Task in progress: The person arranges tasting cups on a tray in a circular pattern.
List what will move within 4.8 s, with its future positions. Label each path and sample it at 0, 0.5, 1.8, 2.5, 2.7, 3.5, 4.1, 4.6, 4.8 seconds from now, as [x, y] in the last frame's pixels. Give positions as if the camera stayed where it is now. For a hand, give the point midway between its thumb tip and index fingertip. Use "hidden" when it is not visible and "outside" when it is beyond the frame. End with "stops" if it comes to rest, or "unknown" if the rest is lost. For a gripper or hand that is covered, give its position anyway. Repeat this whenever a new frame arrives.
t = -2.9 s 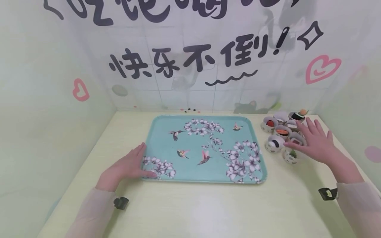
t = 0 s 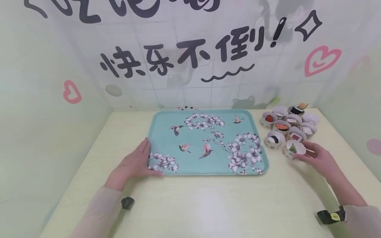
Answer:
white paper cup with green-topped sushi: [293, 149] [292, 151] [295, 148] [294, 145] [292, 144] [282, 134] [270, 127] [263, 125] [260, 124]
right hand: [292, 148] [290, 149] [291, 147] [289, 144] [287, 142] [278, 132] [266, 125] [257, 122] [254, 122]

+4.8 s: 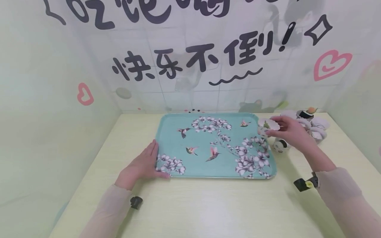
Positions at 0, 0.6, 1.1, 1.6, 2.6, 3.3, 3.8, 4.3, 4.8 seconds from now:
white paper cup with green-topped sushi: [268, 128] [258, 125] [249, 123] [240, 121] [223, 116] [214, 115] stops
right hand: [262, 125] [253, 123] [244, 121] [236, 119] [218, 114] [209, 114] [209, 115] [210, 113] [214, 113]

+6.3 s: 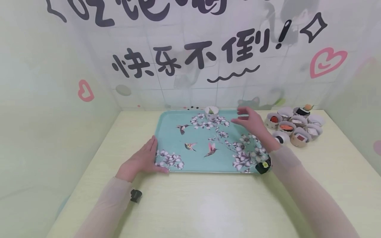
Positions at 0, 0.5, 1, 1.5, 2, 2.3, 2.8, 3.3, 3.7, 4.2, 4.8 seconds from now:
right hand: [229, 114] [236, 118] [244, 121] [258, 128] [273, 132] [277, 134] [280, 137] [277, 138] [275, 137] stops

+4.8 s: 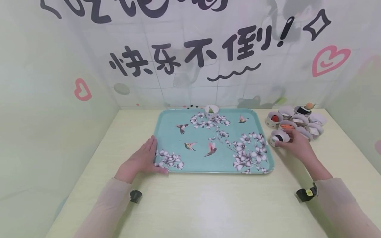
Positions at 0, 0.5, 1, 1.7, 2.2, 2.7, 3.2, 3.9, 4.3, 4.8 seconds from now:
paper cup with black-banded white sushi: [279, 138] [277, 134] [273, 128] [262, 121] [248, 118] [238, 115] [230, 117] [225, 118] stops
right hand: [274, 136] [271, 131] [268, 126] [256, 119] [242, 116] [232, 114] [225, 114] [220, 116] stops

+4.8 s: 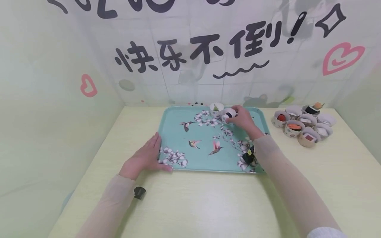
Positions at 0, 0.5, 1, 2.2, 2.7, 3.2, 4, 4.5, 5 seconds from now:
right hand: [224, 113] [227, 110] [235, 112] [260, 126] [280, 132] [298, 139] [313, 141] [311, 140] [308, 137]

